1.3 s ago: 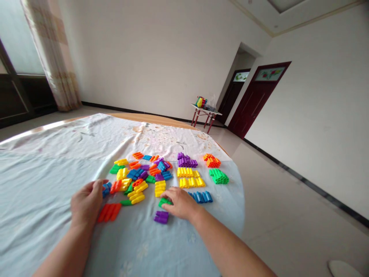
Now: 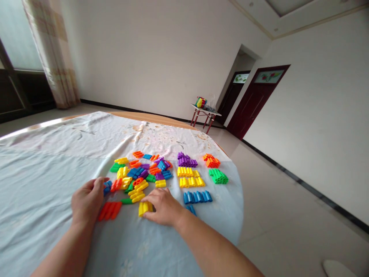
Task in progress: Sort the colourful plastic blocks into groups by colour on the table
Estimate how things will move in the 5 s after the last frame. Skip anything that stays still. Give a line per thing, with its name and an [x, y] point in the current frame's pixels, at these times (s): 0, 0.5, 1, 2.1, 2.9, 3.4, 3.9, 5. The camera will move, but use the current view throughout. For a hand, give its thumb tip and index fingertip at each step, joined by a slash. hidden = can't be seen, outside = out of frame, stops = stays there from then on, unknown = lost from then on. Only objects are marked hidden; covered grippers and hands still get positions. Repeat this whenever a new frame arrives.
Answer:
yellow plastic block: [146, 208] [193, 170] [199, 174] [196, 174] stops
purple plastic block: [161, 215] [161, 215] [161, 215] [161, 215] [160, 214] [157, 214] [156, 211] [154, 221]
green plastic block: [163, 204] [163, 204] [163, 204] [163, 204] [150, 205] stops
right hand: [143, 216]/[140, 204] [193, 174]/[191, 166] [204, 178]/[200, 170] [175, 197]/[170, 192] [151, 225]/[152, 208] [150, 227]/[151, 204] [153, 217]/[151, 209] [156, 232]/[150, 216]

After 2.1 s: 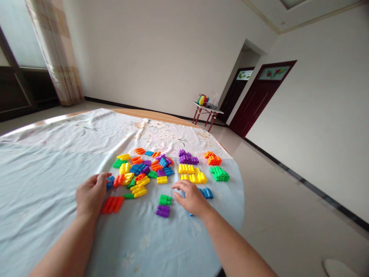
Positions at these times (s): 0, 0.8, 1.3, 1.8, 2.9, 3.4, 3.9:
purple plastic block: [163, 211] [161, 209] [159, 209] [158, 206] [155, 216] [190, 164] [192, 158]
green plastic block: [165, 200] [152, 200] stops
right hand: [176, 193]/[171, 188] [152, 219]/[154, 203] [152, 221]/[152, 199] [154, 211]/[153, 204] [157, 226]/[151, 211] [191, 168]/[191, 163] [191, 158]/[192, 157]

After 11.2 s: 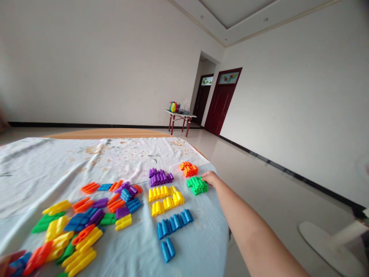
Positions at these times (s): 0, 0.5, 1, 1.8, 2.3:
orange plastic block: [84, 235] [84, 235] [84, 235] [87, 240] [104, 248]
wide yellow plastic block: [80, 261] [80, 261] [80, 261] [80, 261] [92, 271]

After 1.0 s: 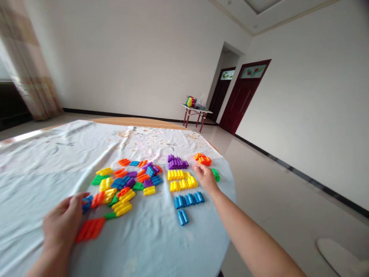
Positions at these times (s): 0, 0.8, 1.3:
orange plastic block: [123, 192] [124, 197] [134, 206]
wide yellow plastic block: [122, 208] [122, 208] [128, 217]
right hand: [194, 168]/[191, 168] [123, 201]/[115, 196] [127, 209]/[123, 210]

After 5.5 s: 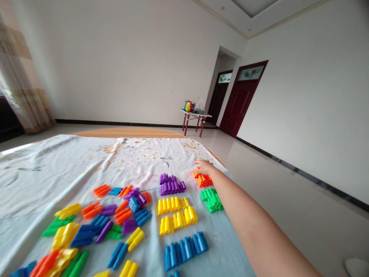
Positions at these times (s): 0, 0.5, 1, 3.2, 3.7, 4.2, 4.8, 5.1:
wide yellow plastic block: [102, 275] [102, 275] [102, 275] [187, 197] [183, 201] [181, 210] stops
yellow two-tube plastic block: [129, 270] [129, 270] [129, 270] [129, 270] [129, 270] [129, 270] outside outside
right hand: [198, 174]/[194, 164] [196, 175]/[191, 166] [153, 211]/[147, 205] [193, 203]/[184, 190] [191, 204]/[181, 194] [186, 197]/[177, 192] outside outside

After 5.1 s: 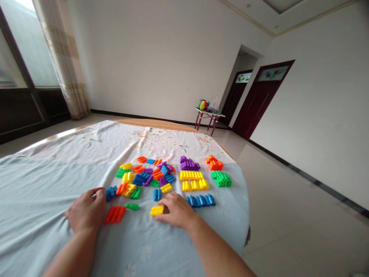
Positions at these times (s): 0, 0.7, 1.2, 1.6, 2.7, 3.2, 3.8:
yellow two-tube plastic block: [157, 210] [158, 211] [159, 213] [187, 173] stops
blue plastic block: [157, 195] [157, 195] [157, 195] [157, 195] [157, 198] [155, 210] [155, 224]
right hand: [155, 221]/[157, 206] [159, 222]/[156, 209] [162, 216]/[154, 206] [188, 177]/[184, 168] [157, 204]/[153, 196] [155, 215]/[150, 206] [154, 239]/[148, 219]

